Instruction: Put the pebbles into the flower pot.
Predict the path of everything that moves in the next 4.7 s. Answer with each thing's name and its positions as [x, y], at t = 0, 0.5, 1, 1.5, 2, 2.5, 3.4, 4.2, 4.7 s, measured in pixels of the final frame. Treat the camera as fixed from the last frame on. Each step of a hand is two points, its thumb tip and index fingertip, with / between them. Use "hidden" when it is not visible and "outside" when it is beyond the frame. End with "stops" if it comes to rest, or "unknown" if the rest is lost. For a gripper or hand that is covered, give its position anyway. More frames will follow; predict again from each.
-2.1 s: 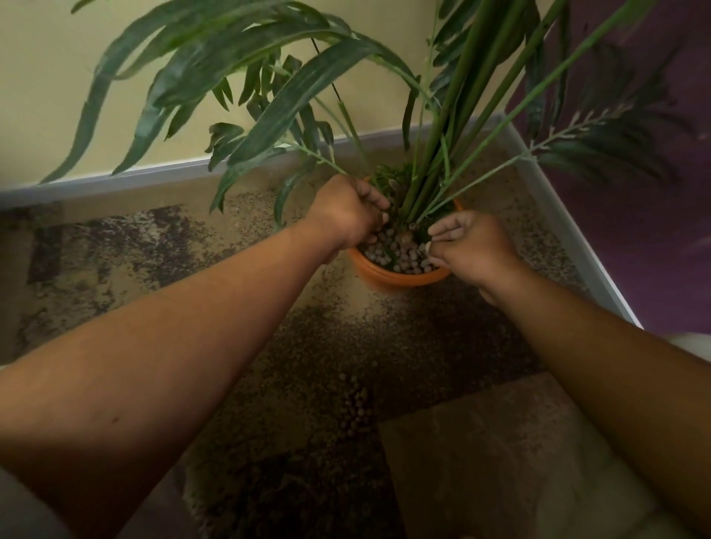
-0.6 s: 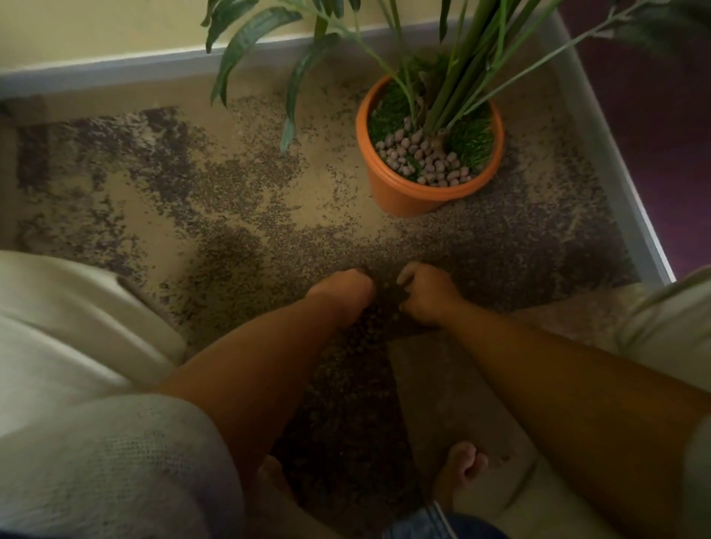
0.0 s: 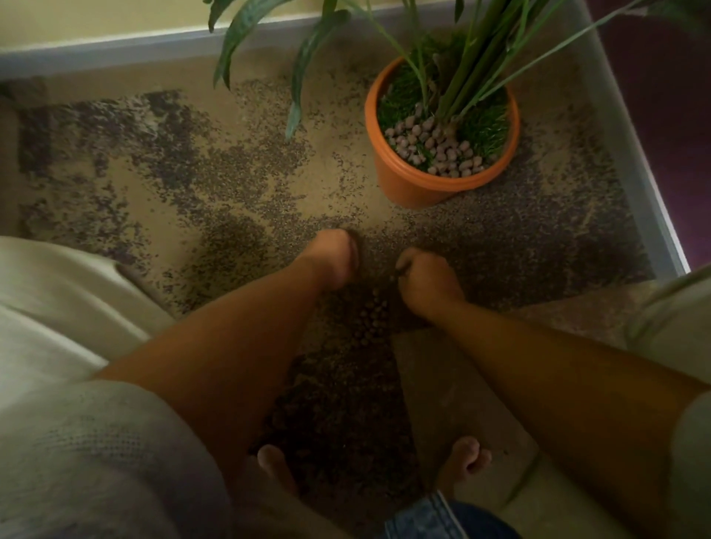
left hand: [349, 267]/[355, 268] [345, 269]/[351, 268] [342, 263]/[352, 263] [362, 239]/[371, 237] [410, 144]/[408, 141] [419, 109]/[426, 107] [166, 231]/[174, 235] [258, 197]/[260, 195] [336, 229]/[339, 220]
right hand: [408, 279]/[398, 272] [369, 306]/[365, 294] [375, 290]/[366, 291] [372, 278]/[367, 283] [422, 200]/[427, 192] [496, 119]/[496, 119] [370, 249]/[364, 245] [382, 282]/[371, 284] [393, 332]/[369, 308]

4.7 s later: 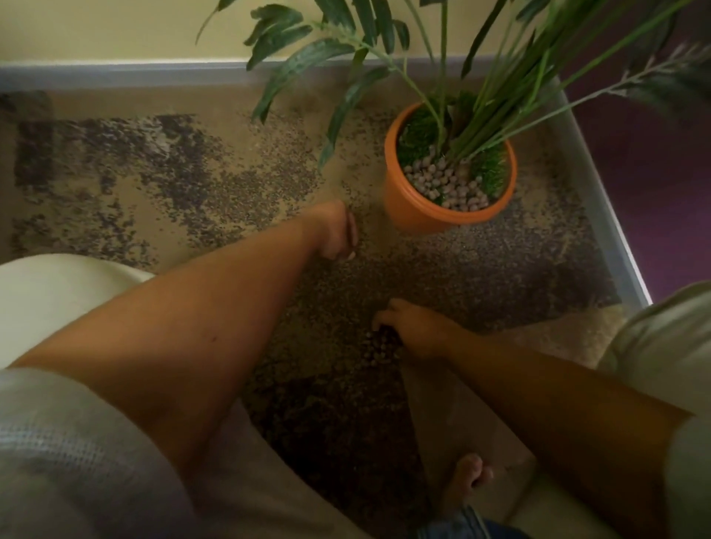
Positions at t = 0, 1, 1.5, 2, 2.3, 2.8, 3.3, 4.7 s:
bunch of small brown pebbles: [379, 348] [379, 348] [379, 348] [379, 348] [379, 348] [381, 350] [381, 335] [462, 189]
left hand: [352, 254]/[353, 245] [386, 211]/[387, 211] [434, 147]/[436, 156] [408, 242]/[412, 245] [379, 317]/[376, 313] [370, 338]/[377, 334] [365, 334]/[368, 326] [430, 179]/[436, 168]
right hand: [402, 352]/[378, 329] [397, 280]/[401, 277] [492, 180]/[498, 175] [487, 200]/[487, 195] [398, 337]/[395, 328] [381, 376]/[393, 332] [376, 345]/[379, 332] [483, 182]/[488, 179]

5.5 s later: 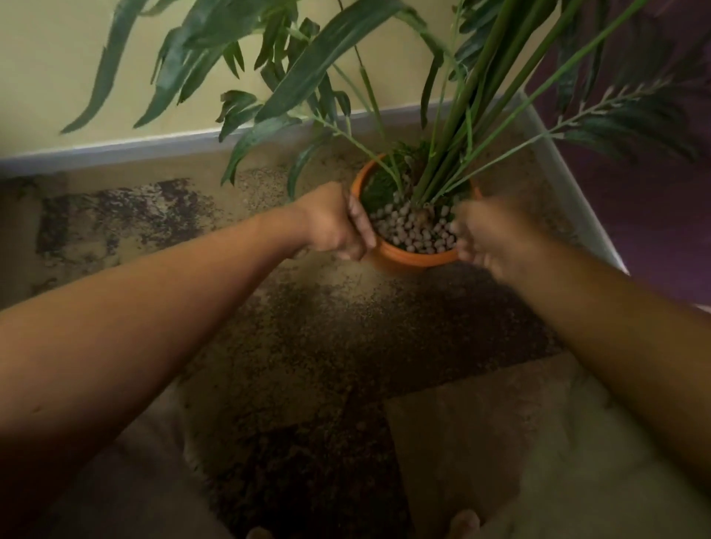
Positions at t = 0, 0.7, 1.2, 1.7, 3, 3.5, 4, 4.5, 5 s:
left hand: [356, 260]/[370, 249] [352, 422]/[345, 379] [335, 372]/[338, 373] [337, 399]/[331, 369] [364, 260]/[369, 257] unknown
right hand: [451, 220]/[448, 219] [364, 390]/[377, 360] [353, 403]/[357, 398] [372, 384]/[371, 373] [366, 321]/[362, 319] [464, 218]/[453, 213] [372, 341]/[370, 345] [371, 402]/[368, 402] [452, 229]/[448, 225]

